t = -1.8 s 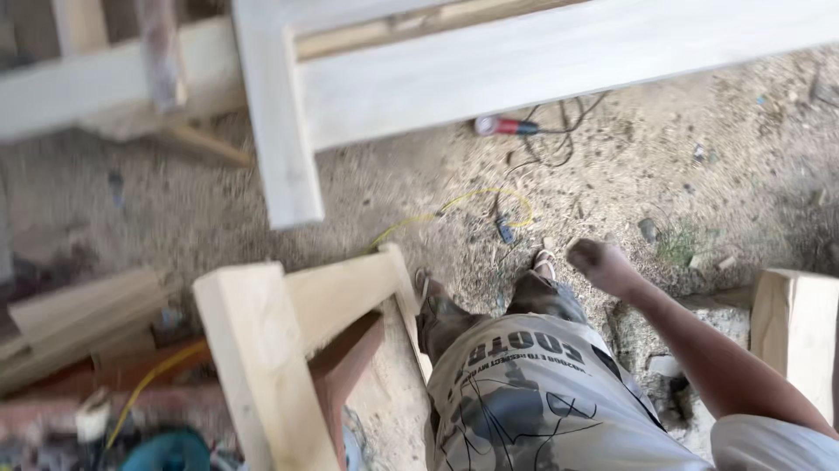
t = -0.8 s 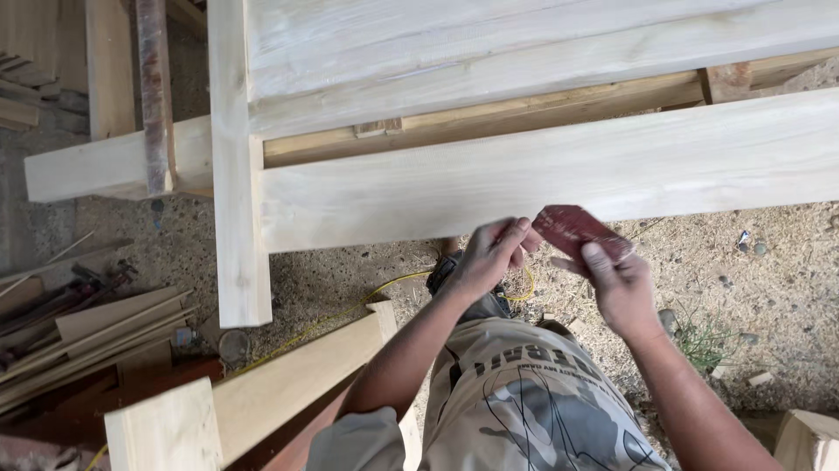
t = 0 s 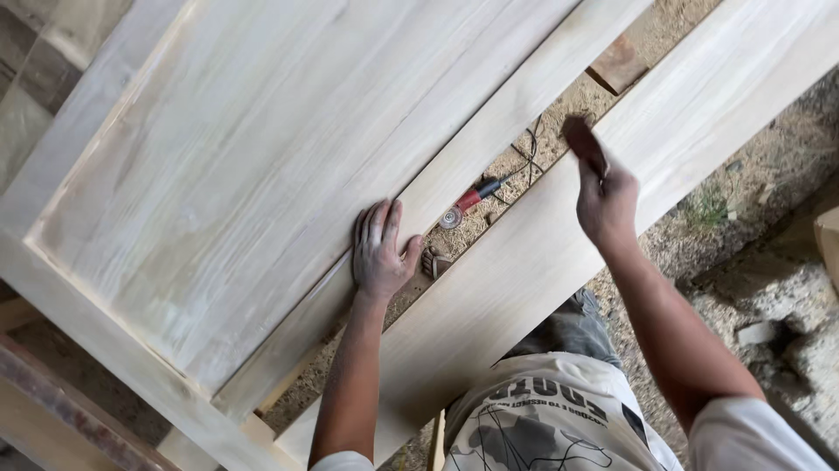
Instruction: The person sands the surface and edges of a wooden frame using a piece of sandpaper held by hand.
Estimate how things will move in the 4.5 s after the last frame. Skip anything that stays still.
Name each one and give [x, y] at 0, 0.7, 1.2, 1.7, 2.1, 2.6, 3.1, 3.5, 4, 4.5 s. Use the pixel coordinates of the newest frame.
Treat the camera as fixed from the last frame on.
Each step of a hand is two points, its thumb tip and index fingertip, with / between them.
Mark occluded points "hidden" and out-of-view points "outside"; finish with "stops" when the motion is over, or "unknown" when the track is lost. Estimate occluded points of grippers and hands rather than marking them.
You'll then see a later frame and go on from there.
folded piece of red sandpaper with white backing: [583, 141] [526, 128] [571, 78] outside outside outside outside [642, 6] outside outside
left hand: [419, 238]/[397, 203] [420, 236]/[399, 201] [433, 228]/[409, 191] [531, 99]/[509, 62] [534, 97]/[515, 61] [535, 104]/[512, 71] [535, 96]/[515, 61] [523, 109]/[510, 68] [521, 111]/[509, 73] [525, 105]/[513, 67]
right hand: [582, 167]/[575, 147] [540, 149]/[541, 96] [562, 120]/[577, 59] outside outside outside [655, 26]/outside [639, 43]/outside outside outside

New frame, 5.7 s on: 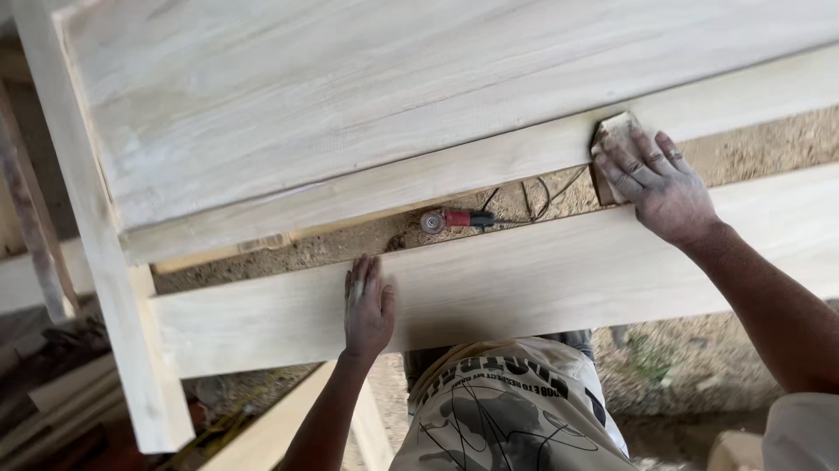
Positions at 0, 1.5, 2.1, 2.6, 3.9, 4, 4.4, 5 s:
folded piece of red sandpaper with white backing: [616, 136] [428, 167] [517, 162] [467, 177] hidden hidden [323, 196] [402, 194]
left hand: [387, 277]/[368, 250] [424, 269]/[384, 257] [426, 278]/[385, 267] [425, 278]/[383, 270] [423, 293]/[386, 282] [416, 294]/[384, 281] stops
right hand: [630, 182]/[599, 151] [478, 207]/[448, 186] [549, 193]/[512, 181] [493, 201]/[455, 200] unknown

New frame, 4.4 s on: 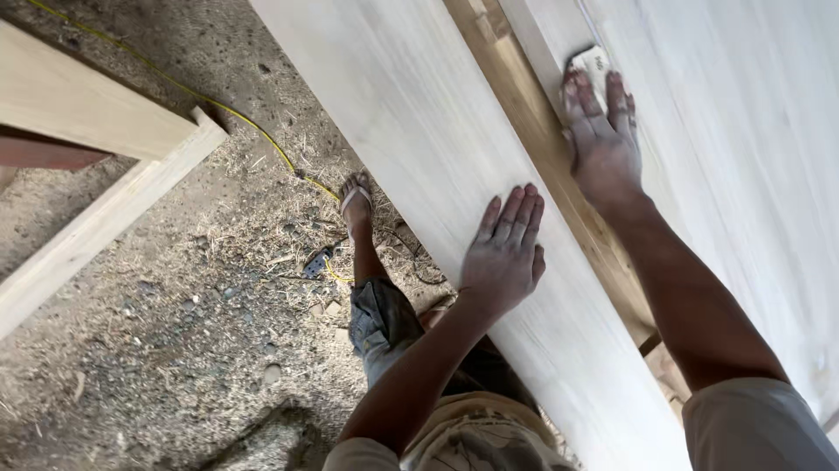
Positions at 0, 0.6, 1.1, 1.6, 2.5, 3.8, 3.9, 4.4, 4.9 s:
folded piece of red sandpaper with white backing: [590, 73] [619, 179] [600, 95] [631, 151] [581, 88] outside outside outside [585, 80]
left hand: [539, 247]/[535, 197] [538, 244]/[534, 194] [536, 244]/[534, 195] [541, 242]/[539, 191] [538, 239]/[536, 188] [434, 95]/[411, 41] [431, 91]/[407, 37] [427, 83]/[407, 28] [440, 93]/[414, 31]
right hand: [577, 148]/[580, 110] [601, 217]/[591, 178] [582, 164]/[587, 126] [602, 194]/[608, 154] [580, 173]/[573, 126] outside outside outside [561, 116]/[555, 71]

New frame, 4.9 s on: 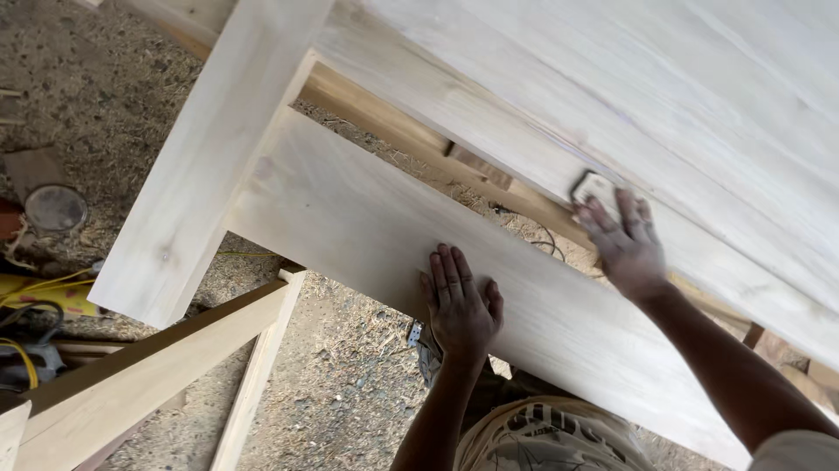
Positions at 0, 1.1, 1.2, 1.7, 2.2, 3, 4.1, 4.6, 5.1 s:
folded piece of red sandpaper with white backing: [598, 196] outside [812, 333] [728, 290] [578, 204] [588, 289] [684, 105] outside outside
left hand: [490, 279]/[453, 247] [622, 276]/[646, 236] [596, 267]/[611, 225] [424, 135]/[420, 68] [423, 153]/[428, 72] [368, 179]/[364, 126] outside outside outside
right hand: [589, 227]/[569, 200] outside [783, 344]/[792, 329] [668, 297]/[684, 268] [564, 231]/[585, 205] [585, 295]/[576, 286] [650, 128]/[642, 124] [514, 45]/[520, 27] [512, 23]/outside

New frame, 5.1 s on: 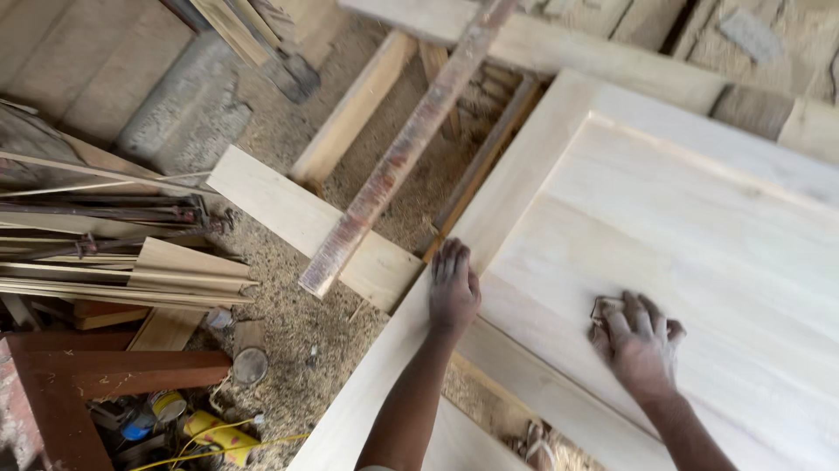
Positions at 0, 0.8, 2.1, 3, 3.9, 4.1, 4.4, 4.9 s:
folded piece of red sandpaper with white backing: [608, 311] [614, 309] [570, 412] [556, 395] [541, 386] [537, 344] [488, 311] [491, 305]
left hand: [469, 269]/[465, 249] [469, 266]/[463, 246] [550, 403]/[555, 414] [547, 385]/[553, 394] [533, 384]/[538, 394] [489, 336]/[488, 341] [442, 296]/[440, 294] [449, 291]/[444, 291]
right hand: [597, 330]/[609, 310] [652, 296]/[587, 285] [561, 437]/[575, 398] [561, 415]/[556, 382] [541, 398]/[533, 379] [530, 355]/[522, 341] [498, 331]/[483, 318] [489, 327]/[482, 319]

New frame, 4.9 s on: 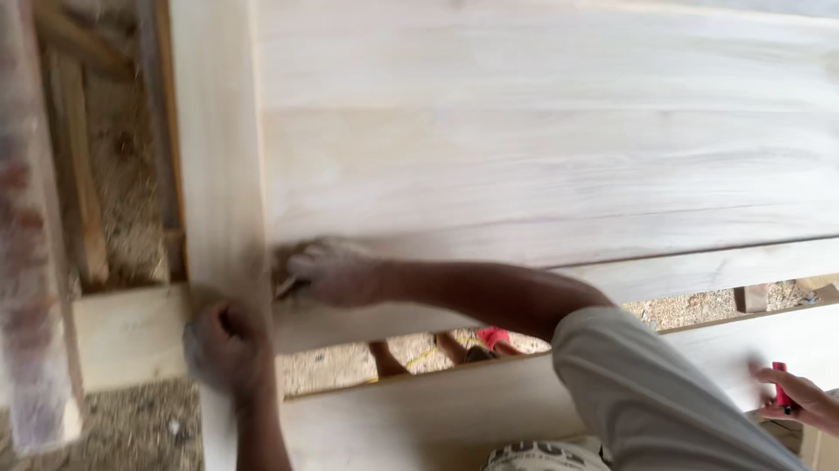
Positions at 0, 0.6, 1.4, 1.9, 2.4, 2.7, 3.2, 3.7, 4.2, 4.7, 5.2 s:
folded piece of red sandpaper with white backing: [294, 280] [284, 282] [315, 273] [330, 280] [283, 278] [304, 290] [282, 283] [313, 279] [325, 284] [305, 274] [312, 271]
left hand: [233, 304]/[228, 309] [224, 316]/[221, 319] [225, 315]/[224, 323] [228, 305]/[229, 314] [224, 312]/[230, 319] [233, 318]/[237, 325] [227, 314]/[232, 320] stops
right hand: [310, 304]/[297, 301] [322, 293]/[296, 302] [328, 304]/[310, 302] [343, 289]/[308, 296] [332, 300]/[302, 292] [340, 311]/[308, 308] [336, 299]/[298, 303] [335, 304]/[302, 306] [336, 293]/[303, 301] [338, 291]/[309, 287] [335, 283]/[303, 289]

